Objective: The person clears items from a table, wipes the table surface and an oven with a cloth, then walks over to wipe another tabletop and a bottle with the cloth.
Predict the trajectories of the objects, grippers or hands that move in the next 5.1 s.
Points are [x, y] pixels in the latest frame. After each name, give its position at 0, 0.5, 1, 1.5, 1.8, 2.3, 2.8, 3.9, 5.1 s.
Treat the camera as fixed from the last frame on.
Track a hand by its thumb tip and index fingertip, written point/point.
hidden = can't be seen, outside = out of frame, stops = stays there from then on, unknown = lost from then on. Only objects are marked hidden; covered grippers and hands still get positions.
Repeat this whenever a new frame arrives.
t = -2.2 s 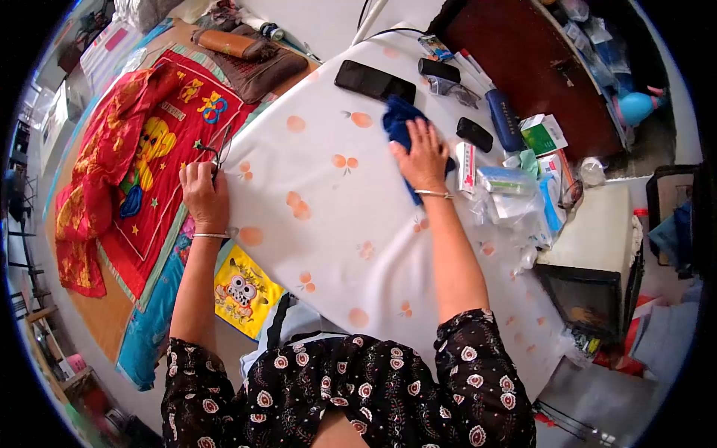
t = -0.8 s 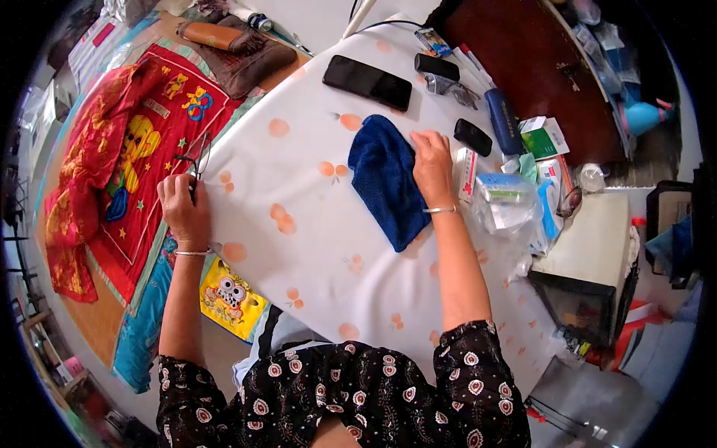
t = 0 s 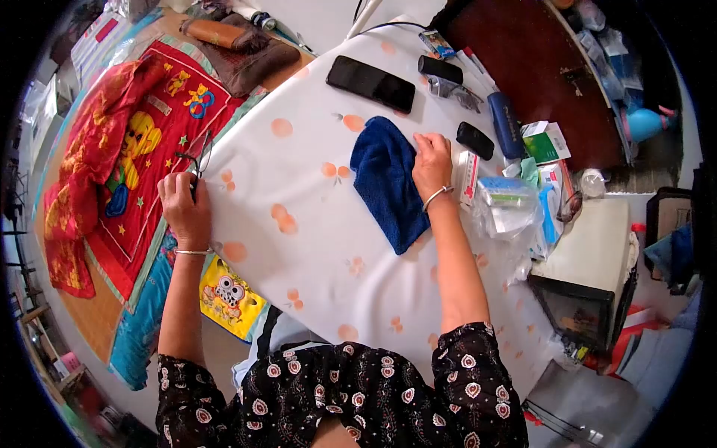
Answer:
dark blue cloth: [390, 183] [410, 170] [334, 125] [348, 109] [370, 113] [373, 59] [369, 63] [318, 116] [282, 135]
thin-framed eyeglasses: [198, 158] [199, 159] [199, 159] [199, 159] [199, 158] [199, 156] [198, 157] [189, 158] [137, 233]
black smartphone: [371, 84] [371, 84] [371, 84] [395, 92] [414, 96] stops
left hand: [197, 180]/[192, 180] [196, 178]/[191, 179] [197, 179]/[192, 179] [196, 179]/[191, 180] [196, 179]/[191, 179] [196, 181]/[193, 179] [194, 181]/[188, 179] [188, 182]/[179, 184] [145, 255]/[137, 261]
right hand: [421, 148]/[415, 136] [402, 150]/[411, 129] [287, 124]/[302, 88] [329, 84]/[346, 67] [340, 91]/[356, 78] [360, 32]/[371, 28] [347, 37]/[361, 33] [268, 101]/[281, 83] [243, 109]/[257, 103]

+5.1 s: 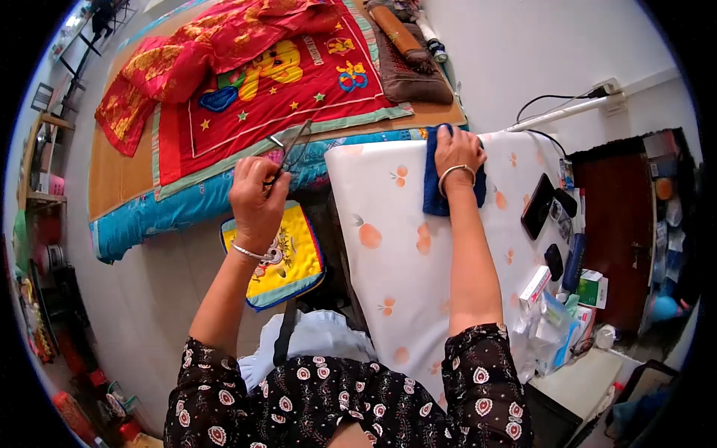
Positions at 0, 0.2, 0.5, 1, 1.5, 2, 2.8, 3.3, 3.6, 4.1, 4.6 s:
dark blue cloth: [451, 171] [416, 187] [398, 254] [490, 310] [450, 343] [495, 373] [513, 362] [486, 423] [484, 416] [430, 387] [440, 437]
thin-framed eyeglasses: [291, 149] [293, 144] [396, 153] [455, 190] [440, 189] stops
clear plastic bag of boxes: [546, 329] [546, 329] [546, 329] [546, 329] [546, 329] [543, 326] [554, 300] stops
left hand: [285, 175]/[274, 173] [285, 173]/[274, 171] [383, 170]/[378, 163] [437, 203]/[442, 190] [424, 281]/[439, 266] [416, 289]/[431, 272] [418, 291]/[431, 274] [419, 288]/[432, 270] [421, 292]/[433, 274] [418, 288]/[429, 268] [421, 289]/[430, 266]
right hand: [440, 129]/[447, 132] [374, 151]/[385, 137] [351, 256]/[369, 219] [484, 285]/[507, 275] [430, 328]/[460, 311] [504, 347]/[518, 341] [524, 341]/[536, 341] [495, 410]/[506, 410] [498, 398]/[507, 403] [407, 379]/[435, 369] [448, 419]/[462, 425]

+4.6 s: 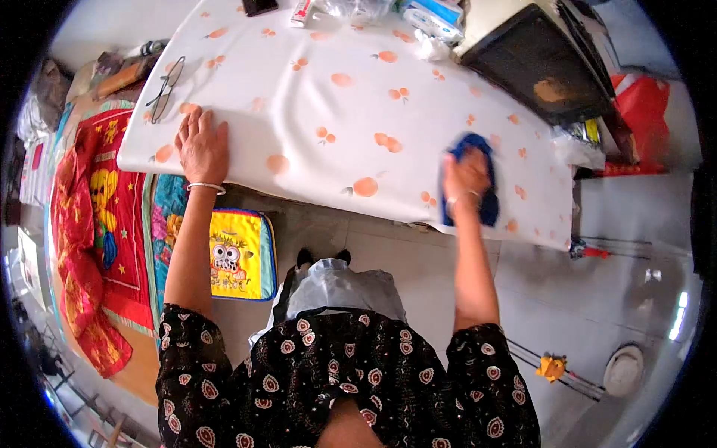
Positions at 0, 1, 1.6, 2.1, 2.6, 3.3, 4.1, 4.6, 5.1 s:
dark blue cloth: [470, 179] [534, 191] [468, 121] [532, 153] [561, 183] [563, 227] [553, 206] [539, 185] [541, 183]
left hand: [221, 125]/[206, 112] [343, 152]/[332, 133] [354, 157]/[341, 131] [341, 153]/[331, 128] [334, 151]/[323, 128] unknown
right hand: [447, 157]/[471, 148] [529, 168]/[540, 166] [445, 118]/[445, 93] [524, 141]/[530, 129] [560, 165]/[566, 165] [561, 211]/[569, 211] [572, 202]/[558, 190] [529, 194]/[537, 182] [533, 193]/[538, 183]

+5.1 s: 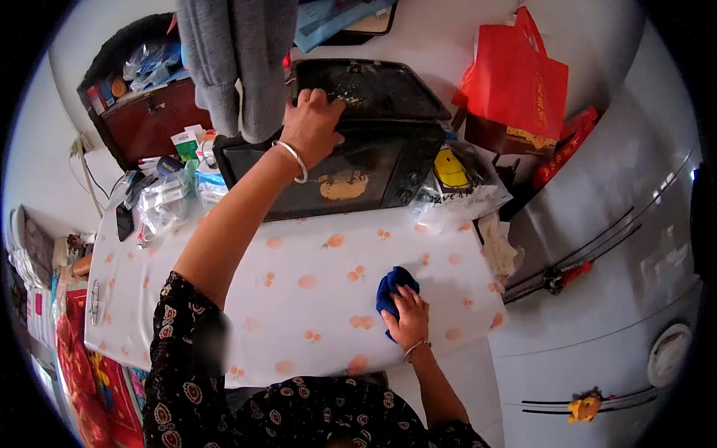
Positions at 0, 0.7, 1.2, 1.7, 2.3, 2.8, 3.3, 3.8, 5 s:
dark blue cloth: [395, 292] [395, 294] [398, 296] [401, 297] [406, 301] [452, 138] [410, 152] [235, 143] [279, 78]
black baking tray with handle: [367, 90] [333, 187] [322, 277] [308, 293] stops
bundle of white string: [271, 83] [271, 83] [271, 83] [271, 83] [271, 83] [239, 79] [218, 159] [218, 160] [221, 166]
left hand: [338, 129]/[338, 107] [288, 267]/[286, 262] [266, 353]/[266, 341] [278, 359]/[276, 352] [216, 137]/[203, 122] [232, 82]/[228, 81] [240, 185]/[218, 155] [238, 186]/[222, 159] [234, 192]/[220, 164]
right hand: [384, 313]/[392, 295] [383, 312]/[393, 296] [387, 319]/[394, 302] [401, 304]/[409, 292] [408, 302]/[418, 291] [464, 114]/[466, 111] [394, 122]/[398, 107] [229, 133]/[234, 115] [257, 77]/[275, 66]

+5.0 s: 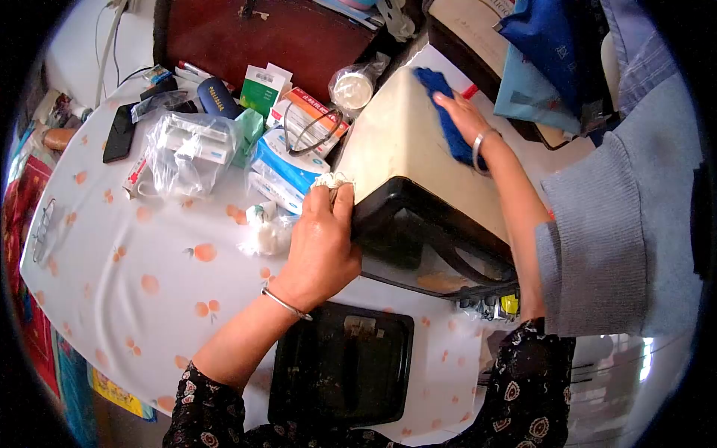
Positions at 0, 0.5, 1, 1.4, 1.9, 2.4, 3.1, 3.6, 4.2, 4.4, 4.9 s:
dark blue cloth: [446, 112] [494, 173] [517, 229] [530, 271] [505, 213] [506, 282] [411, 100] [374, 198] [393, 160] [408, 191] [434, 205]
left hand: [343, 240]/[347, 190] [344, 238]/[352, 187] [341, 238]/[357, 204] [341, 234]/[358, 205] [335, 233]/[345, 204] [341, 230]/[353, 194] [343, 240]/[346, 190] [349, 233]/[349, 199] [345, 236]/[346, 198] [347, 236]/[346, 211] [352, 232]/[356, 210]
right hand: [433, 93]/[442, 89] [514, 196]/[518, 187] [537, 253]/[538, 244] [535, 238]/[532, 232] [496, 232]/[501, 212] [509, 247]/[514, 232] [382, 86]/[395, 69] [385, 239]/[374, 200] [376, 141]/[373, 109] [418, 219]/[411, 171] [401, 241]/[419, 191]

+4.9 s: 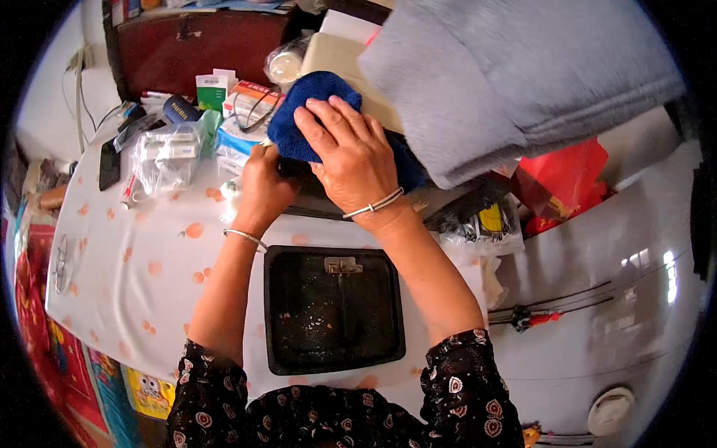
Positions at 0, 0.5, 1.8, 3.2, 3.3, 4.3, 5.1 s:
dark blue cloth: [325, 121] [440, 195] [481, 164] [524, 231] [527, 251] [422, 314] [469, 344]
black baking tray with handle: [334, 309] [334, 309] [334, 309] [377, 301] [391, 294] [447, 122] [476, 151]
bundle of white string: [267, 144] [244, 120] [329, 59] [329, 59] [329, 59] hidden hidden
left hand: [294, 173]/[290, 154] [259, 144]/[251, 112] [267, 281]/[256, 269] [292, 281]/[286, 267] [309, 268]/[301, 256] [380, 52]/[382, 50] [418, 344]/[435, 317]
right hand: [314, 160]/[301, 112] [447, 164]/[459, 146] [490, 137]/[501, 137] [555, 211]/[536, 204] [560, 234]/[539, 222] [421, 311]/[426, 297] [452, 348]/[469, 340]

